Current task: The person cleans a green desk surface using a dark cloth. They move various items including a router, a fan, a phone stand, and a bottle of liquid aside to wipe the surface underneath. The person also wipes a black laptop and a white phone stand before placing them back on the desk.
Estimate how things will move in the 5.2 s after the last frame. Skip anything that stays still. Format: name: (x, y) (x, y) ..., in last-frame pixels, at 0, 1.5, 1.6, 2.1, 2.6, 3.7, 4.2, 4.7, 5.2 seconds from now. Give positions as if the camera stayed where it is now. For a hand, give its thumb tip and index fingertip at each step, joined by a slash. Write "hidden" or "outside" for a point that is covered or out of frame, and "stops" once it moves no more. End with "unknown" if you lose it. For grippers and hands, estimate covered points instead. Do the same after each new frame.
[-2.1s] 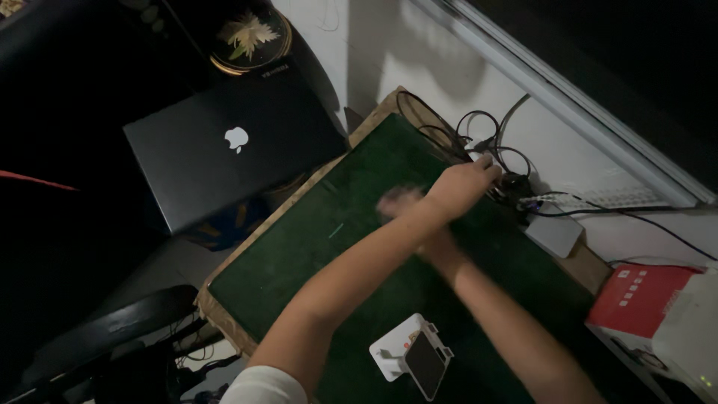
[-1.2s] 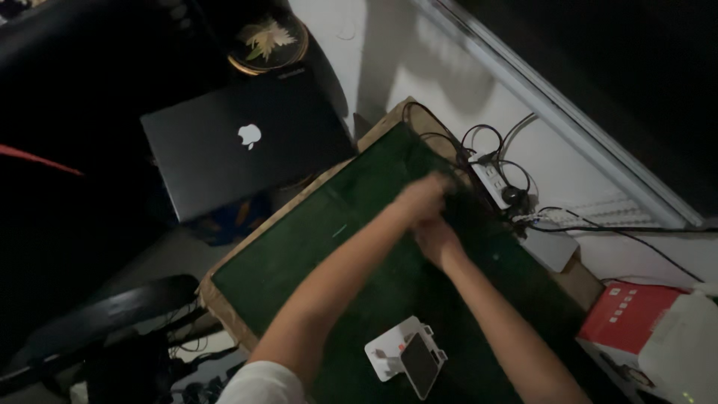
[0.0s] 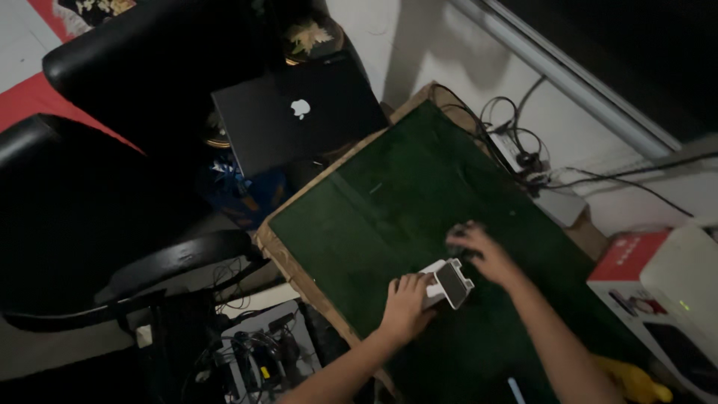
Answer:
dark cloth: (462, 238) (393, 338) (441, 323) (386, 298) (435, 260) (371, 308) (335, 228) (366, 217) (337, 285)
white phone stand: (447, 284) (331, 304) (333, 305) (342, 308) (347, 310) (321, 305) (307, 301) (285, 314) (299, 297)
left hand: (432, 315)/(431, 279) (328, 342)/(319, 324) (330, 345)/(321, 327) (337, 349)/(330, 333) (337, 350)/(330, 334) (313, 344)/(307, 326) (298, 339)/(289, 324) (275, 350)/(269, 336) (286, 331)/(279, 318)
right hand: (469, 260)/(449, 238) (400, 361)/(382, 339) (434, 335)/(425, 325) (381, 320)/(366, 296) (422, 268)/(422, 245) (373, 324)/(358, 309) (338, 248)/(320, 232) (361, 231)/(349, 207) (350, 308)/(320, 290)

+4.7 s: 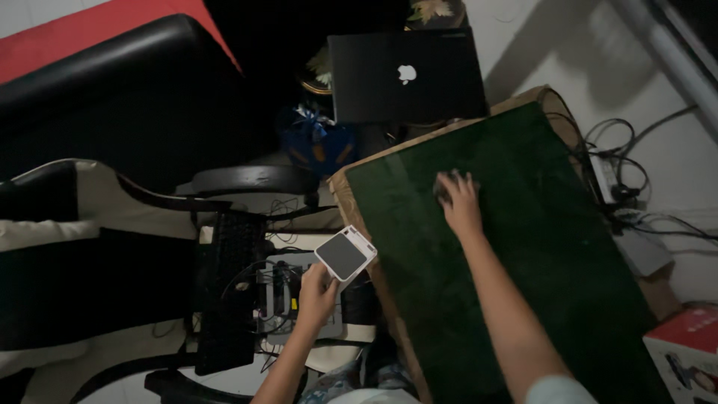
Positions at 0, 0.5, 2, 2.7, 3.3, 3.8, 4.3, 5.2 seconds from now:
dark cloth: (452, 187) (403, 243) (464, 180) (503, 217) (480, 273) (415, 233) (476, 244) (499, 258)
white phone stand: (346, 254) (361, 243) (354, 257) (380, 259) (389, 269) (384, 278) (381, 272) (387, 284)
left hand: (337, 279)/(335, 265) (351, 266)/(348, 252) (346, 279)/(344, 265) (370, 281)/(368, 269) (376, 292)/(377, 277) (369, 305)/(369, 283) (368, 298)/(367, 277) (372, 309)/(371, 285)
right hand: (442, 200)/(439, 173) (409, 267)/(387, 242) (450, 191)/(450, 170) (485, 222)/(494, 199) (476, 288)/(467, 263) (412, 249)/(398, 229) (467, 254)/(465, 228) (486, 268)/(491, 243)

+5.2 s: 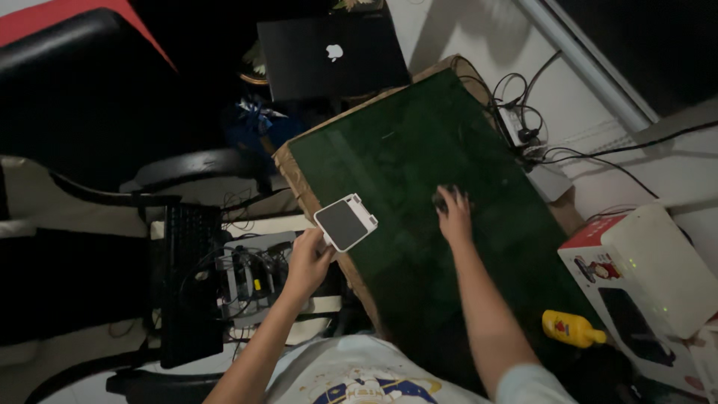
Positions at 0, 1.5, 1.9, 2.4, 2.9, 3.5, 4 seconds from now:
dark cloth: (448, 200) (454, 251) (394, 250) (457, 244) (507, 279) (438, 268) (463, 204)
white phone stand: (346, 222) (362, 238) (361, 246) (387, 247) (394, 241) (391, 235) (393, 229)
left hand: (335, 246)/(332, 224) (348, 260)/(348, 244) (345, 269)/(347, 251) (368, 268)/(372, 251) (375, 261)/(378, 244) (373, 255)/(377, 238) (379, 249)/(382, 237)
right hand: (438, 211)/(440, 187) (446, 263)/(445, 239) (378, 266)/(373, 245) (446, 254)/(446, 233) (499, 287)/(505, 264) (440, 291)/(428, 261) (452, 216)/(450, 194)

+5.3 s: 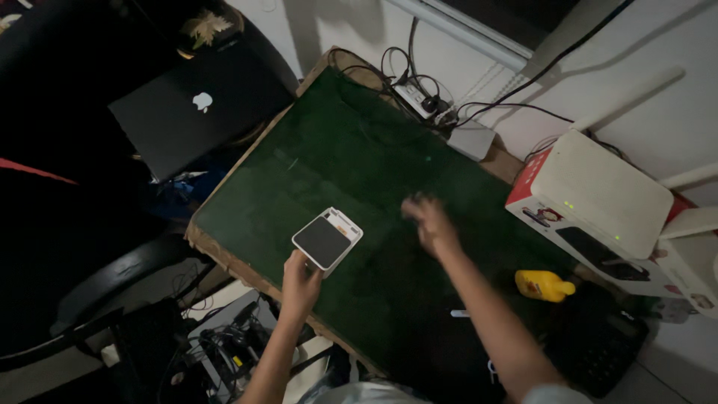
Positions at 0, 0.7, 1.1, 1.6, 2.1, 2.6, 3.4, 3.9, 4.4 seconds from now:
dark cloth: (421, 208) (392, 253) (452, 172) (439, 216) (408, 142) (366, 157) (345, 216) (387, 217) (351, 301)
white phone stand: (328, 239) (315, 246) (320, 248) (324, 246) (306, 246) (303, 244) (296, 252) (296, 266) (294, 287)
left hand: (324, 261)/(320, 250) (312, 269)/(307, 251) (319, 272)/(312, 253) (321, 270)/(317, 253) (305, 270)/(299, 252) (303, 267)/(298, 249) (296, 277)/(290, 262) (292, 293)/(285, 281) (292, 316)/(282, 297)
right hand: (415, 210)/(412, 206) (402, 272)/(386, 264) (443, 181)/(445, 159) (435, 228)/(424, 215) (401, 153)/(398, 131) (363, 174)/(348, 155) (338, 226)/(334, 212) (382, 230)/(374, 207) (362, 321)/(338, 306)

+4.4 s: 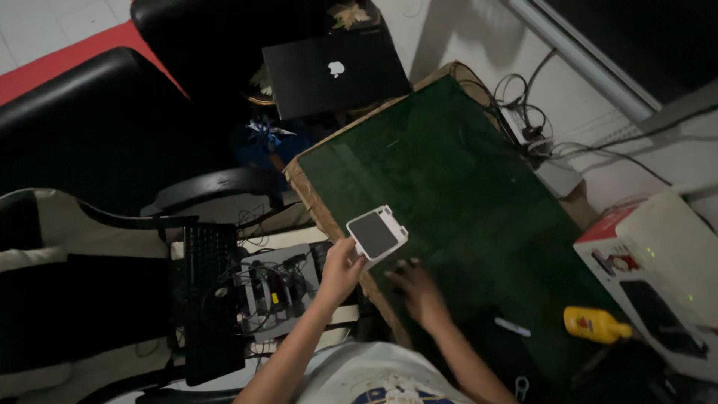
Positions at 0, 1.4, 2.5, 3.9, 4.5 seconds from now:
dark cloth: (405, 275) (403, 309) (508, 263) (521, 257) (531, 262)
white phone stand: (377, 233) (404, 253) (430, 254) (478, 237) (487, 232)
left hand: (366, 257)/(364, 237) (385, 272)/(388, 257) (405, 274)/(409, 258) (456, 258)/(455, 253) (466, 253)/(466, 250)
right hand: (409, 297)/(393, 274) (395, 334)/(385, 305) (493, 272)/(499, 249) (509, 275)/(513, 248) (510, 270)/(520, 248)

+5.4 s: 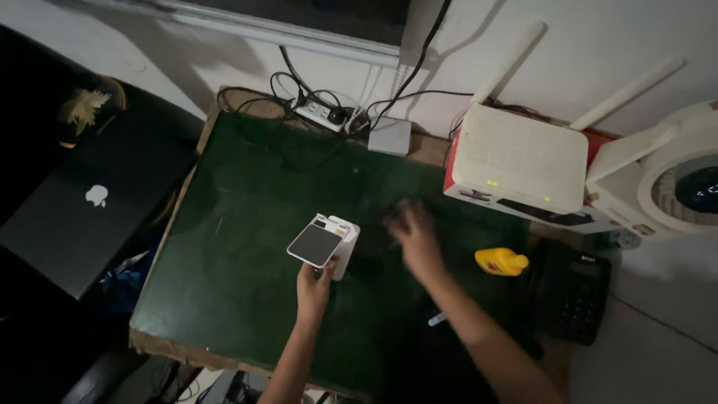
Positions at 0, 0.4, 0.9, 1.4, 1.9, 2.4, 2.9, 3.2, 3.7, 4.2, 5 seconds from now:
dark cloth: (404, 218) (378, 209) (438, 253) (482, 288) (512, 295) (461, 251) (489, 249) (441, 263) (488, 258) (463, 259) (430, 265)
white phone stand: (323, 244) (335, 223) (378, 228) (415, 249) (434, 268) (434, 268) (434, 268) (434, 268) (434, 268) (434, 268) (403, 246)
yellow bottle: (500, 261) (500, 261) (500, 261) (500, 261) (505, 257) (426, 281) (394, 297) (467, 215) (511, 130) (511, 126) (514, 121)
left hand: (331, 262)/(332, 257) (342, 242)/(339, 237) (371, 245)/(363, 235) (402, 273)/(387, 255) (525, 289)/(519, 248) (445, 303)/(428, 284) (410, 315)/(391, 291) (489, 242)/(478, 205) (533, 146)/(522, 114) (483, 148)/(496, 122) (380, 265)/(373, 242)
right hand: (393, 234)/(392, 212) (377, 236)/(362, 220) (425, 275)/(423, 262) (473, 314)/(468, 301) (490, 312)/(501, 288) (443, 270)/(448, 251) (479, 260)/(480, 241) (437, 289)/(431, 265) (480, 273)/(481, 254) (458, 281)/(451, 260) (431, 291)/(420, 275)

